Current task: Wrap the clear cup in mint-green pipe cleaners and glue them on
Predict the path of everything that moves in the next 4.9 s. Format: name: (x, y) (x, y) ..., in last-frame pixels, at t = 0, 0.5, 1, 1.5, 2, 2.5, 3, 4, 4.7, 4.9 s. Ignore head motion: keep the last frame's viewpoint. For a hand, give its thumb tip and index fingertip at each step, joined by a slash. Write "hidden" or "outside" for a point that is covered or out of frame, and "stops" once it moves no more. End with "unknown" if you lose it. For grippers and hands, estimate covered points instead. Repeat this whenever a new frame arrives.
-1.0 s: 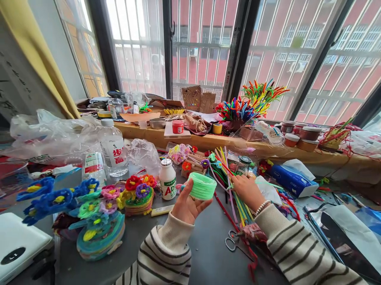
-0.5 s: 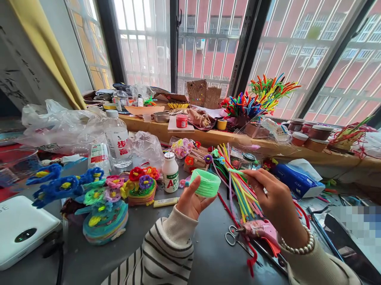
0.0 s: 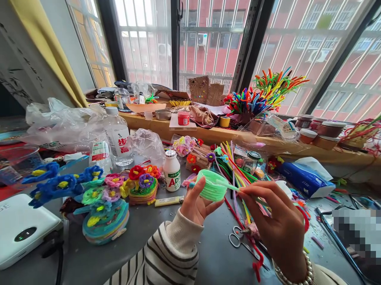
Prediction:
mint-green pipe cleaner: (227, 185) (227, 188) (228, 188) (227, 190) (226, 190) (228, 191) (226, 192) stops
left hand: (205, 177)/(212, 176) (204, 176)/(209, 175) (208, 180)/(212, 177) (211, 183)/(213, 179) (208, 181)/(215, 177) (209, 178)/(205, 172) (214, 186)/(205, 171) stops
right hand: (245, 195)/(243, 194) (243, 197)/(242, 196) (243, 197)/(240, 196) (242, 198)/(238, 197) (242, 199)/(238, 197) (242, 198)/(237, 197) (240, 200)/(234, 198) stops

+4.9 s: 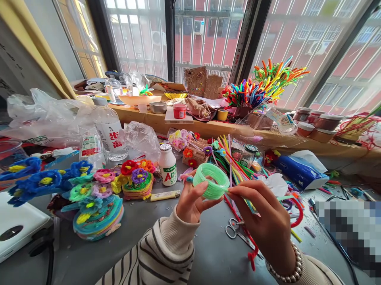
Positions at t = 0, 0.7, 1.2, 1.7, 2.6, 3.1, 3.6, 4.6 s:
cup wrapped in mint-green pipe cleaners: (211, 181) (209, 179) (215, 184) (219, 187) (222, 190) (228, 200) (232, 208) (232, 212)
mint-green pipe cleaner: (223, 188) (227, 188) (232, 193) (237, 197) (240, 202) (247, 215) (249, 226) (247, 228)
left hand: (208, 181)/(202, 166) (200, 180)/(207, 170) (207, 184)/(212, 170) (210, 186)/(219, 176) (211, 189)/(224, 178) (215, 199)/(232, 190) (219, 204)/(236, 196) (222, 202)/(244, 210)
right hand: (236, 197)/(230, 193) (239, 193)/(240, 197) (242, 194)/(244, 198) (243, 197)/(246, 201) (245, 205)/(249, 202) (248, 221)/(245, 214) (253, 232)/(254, 230) (250, 231)/(253, 233)

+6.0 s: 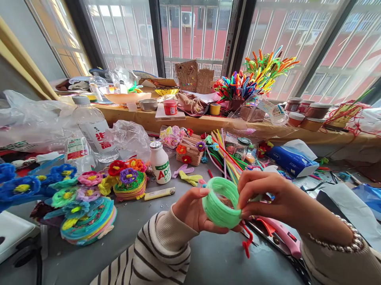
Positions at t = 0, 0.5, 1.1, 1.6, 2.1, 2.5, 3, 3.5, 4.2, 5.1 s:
cup wrapped in mint-green pipe cleaners: (223, 203) (223, 204) (221, 200) (220, 193) (218, 188) (218, 188) (219, 187) (217, 187) (216, 188) (212, 183)
mint-green pipe cleaner: (238, 212) (238, 216) (236, 210) (233, 204) (229, 200) (229, 200) (231, 201) (231, 199) (233, 197) (237, 196)
left hand: (210, 191)/(236, 197) (210, 193)/(238, 202) (207, 190)/(236, 199) (205, 182)/(232, 188) (216, 194)/(225, 181) (216, 195)/(221, 178) (216, 196)/(221, 177) (217, 196)/(224, 180) (216, 196)/(217, 179) (209, 189)/(217, 176)
right hand: (240, 213)/(242, 216) (240, 218)/(242, 219) (238, 212)/(239, 213) (237, 203)/(236, 206) (233, 199)/(233, 202) (234, 201)/(233, 204) (234, 202)/(232, 203) (232, 200)/(229, 200) (231, 201)/(227, 201) (231, 202)/(223, 181)

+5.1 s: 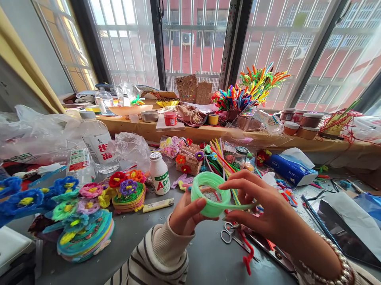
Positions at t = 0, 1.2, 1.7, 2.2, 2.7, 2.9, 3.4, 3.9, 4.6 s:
cup wrapped in mint-green pipe cleaners: (210, 194) (186, 180) (175, 172) (173, 170) (171, 170) (172, 170) (172, 170) (171, 171) (156, 168)
mint-green pipe cleaner: (235, 207) (245, 211) (230, 192) (226, 185) (224, 181) (226, 182) (226, 182) (224, 183) (208, 185)
left hand: (206, 200)/(215, 186) (174, 183)/(192, 172) (165, 172)/(179, 161) (167, 171)/(175, 161) (166, 168)/(174, 164) (167, 169)/(175, 164) (167, 169)/(174, 164) (166, 170)/(172, 163) (151, 166)/(161, 158)
right hand: (228, 213)/(221, 192) (335, 248)/(327, 234) (318, 215)/(306, 206) (307, 201)/(298, 196) (305, 196)/(301, 199) (304, 195)/(302, 199) (309, 195)/(306, 195) (300, 199)/(297, 193) (282, 202)/(274, 198)

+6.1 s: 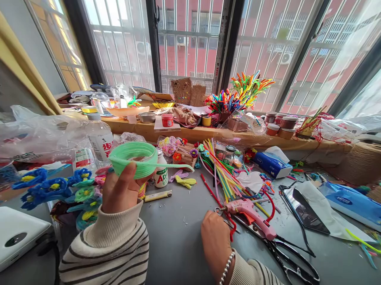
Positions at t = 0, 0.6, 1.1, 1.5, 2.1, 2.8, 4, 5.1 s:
cup wrapped in mint-green pipe cleaners: (135, 159) (137, 159) (138, 157) (134, 155) (157, 134) (183, 138) (188, 141) (188, 141)
mint-green pipe cleaner: (162, 165) (161, 165) (164, 164) (164, 163) (183, 140) (202, 146) (205, 149) (205, 150)
small silver scissors: (219, 211) (202, 240) (212, 223) (212, 254) (222, 214) (234, 174) (234, 176) (233, 181)
left hand: (138, 161)/(138, 149) (137, 160)/(140, 149) (137, 160)/(140, 146) (131, 155)/(138, 143) (156, 129)/(161, 122) (190, 136)/(184, 124) (194, 140)/(192, 128) (194, 139)/(189, 124)
right hand: (217, 220)/(211, 223) (213, 250)/(204, 250) (219, 238)/(211, 240) (230, 254)/(220, 247) (226, 227)/(231, 229) (228, 185)/(241, 183) (231, 180)/(241, 183) (230, 185)/(238, 186)

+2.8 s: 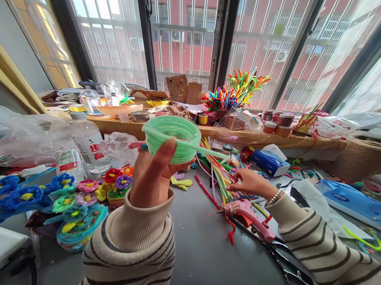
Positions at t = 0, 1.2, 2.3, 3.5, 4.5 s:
mint-green pipe cleaner: (195, 148) (198, 151) (198, 152) (194, 150) (187, 147)
small silver scissors: (231, 175) (231, 176) (230, 182) (231, 180) (233, 186)
left hand: (179, 137)/(175, 122) (184, 141)/(183, 128) (185, 140)/(180, 122) (181, 140)/(178, 123) (171, 136)/(171, 123)
right hand: (225, 187)/(238, 184) (228, 181)/(238, 184) (227, 186)/(235, 186) (229, 183)/(241, 186) (230, 189)/(245, 187)

